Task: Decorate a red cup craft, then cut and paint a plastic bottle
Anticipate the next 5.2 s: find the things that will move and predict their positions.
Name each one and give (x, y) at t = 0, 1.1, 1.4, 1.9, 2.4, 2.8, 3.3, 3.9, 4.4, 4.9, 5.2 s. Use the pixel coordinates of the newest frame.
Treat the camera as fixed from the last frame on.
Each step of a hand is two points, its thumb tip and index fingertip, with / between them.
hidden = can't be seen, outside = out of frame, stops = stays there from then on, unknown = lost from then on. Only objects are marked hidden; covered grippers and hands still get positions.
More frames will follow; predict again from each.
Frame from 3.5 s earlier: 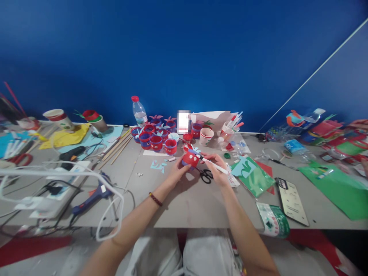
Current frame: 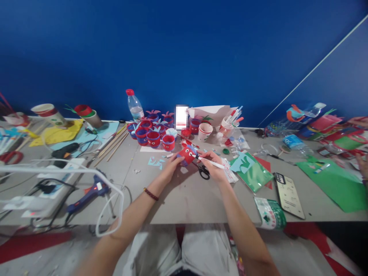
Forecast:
white marker pen: (211, 162) (213, 160) (209, 162) (203, 163) (205, 163) (205, 164) (208, 162) stops
left hand: (185, 157)/(186, 152) (187, 159)/(184, 151) (189, 160)/(183, 150) (191, 162)/(184, 150) unknown
right hand: (201, 158)/(202, 159) (205, 155)/(205, 154) (200, 157)/(200, 154) (195, 161)/(194, 157) (196, 159)/(196, 156) (196, 159)/(196, 157) (197, 157)/(198, 155) (197, 159)/(197, 158) stops

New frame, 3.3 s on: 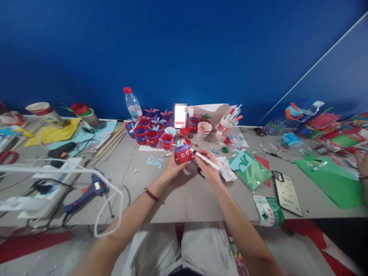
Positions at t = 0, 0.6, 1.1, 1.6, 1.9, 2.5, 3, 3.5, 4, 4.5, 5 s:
left hand: (191, 161)/(183, 149) (191, 161)/(183, 149) (192, 162)/(183, 149) (192, 162)/(183, 148) (192, 162)/(184, 150) (188, 158)/(184, 152) (192, 161)/(185, 151) (191, 161)/(184, 152) (191, 161)/(184, 151) (187, 157)/(182, 149) (186, 156)/(184, 150)

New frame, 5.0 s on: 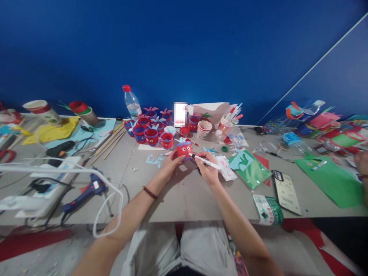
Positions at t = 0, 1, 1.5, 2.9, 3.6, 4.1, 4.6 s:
red cup craft with face and blue rim: (184, 150) (184, 150) (184, 150) (188, 151) (184, 147) (112, 130) hidden
white marker pen: (205, 161) (207, 162) (207, 162) (209, 159) (215, 157) (210, 158) (209, 157)
left hand: (185, 155)/(183, 149) (186, 155)/(184, 149) (186, 155)/(184, 148) (185, 156)/(182, 148) (180, 153)/(179, 145) (120, 131)/(116, 127) unknown
right hand: (196, 157)/(196, 158) (197, 158)/(197, 158) (196, 158)/(196, 158) (203, 153)/(200, 148) (210, 152)/(210, 144) (206, 153)/(205, 145) (204, 153)/(202, 146)

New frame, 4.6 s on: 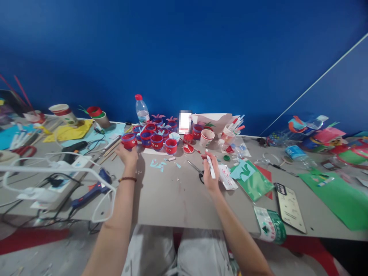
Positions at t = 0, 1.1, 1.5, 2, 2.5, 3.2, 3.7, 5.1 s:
white marker pen: (210, 165) (209, 165) (208, 165) (207, 165) (206, 165) (206, 165) (206, 165) (200, 166)
right hand: (206, 160)/(205, 154) (204, 161)/(203, 154) (203, 161)/(202, 155) (202, 161)/(201, 155) (201, 162)/(200, 156) (201, 161)/(200, 156) (201, 161)/(200, 156) (193, 164)/(194, 165)

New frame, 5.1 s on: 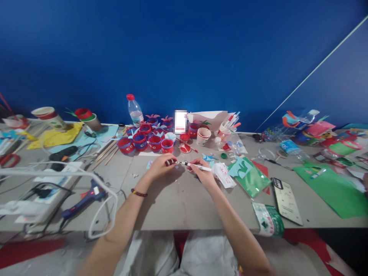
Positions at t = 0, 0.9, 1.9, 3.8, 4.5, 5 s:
small white marker cap: (174, 163) (179, 166) (185, 158) hidden hidden hidden
right hand: (190, 164)/(192, 165) (187, 167)/(186, 167) (202, 160)/(192, 165) (245, 165)/(245, 160) (154, 119)/(152, 119) (151, 124)/(152, 122)

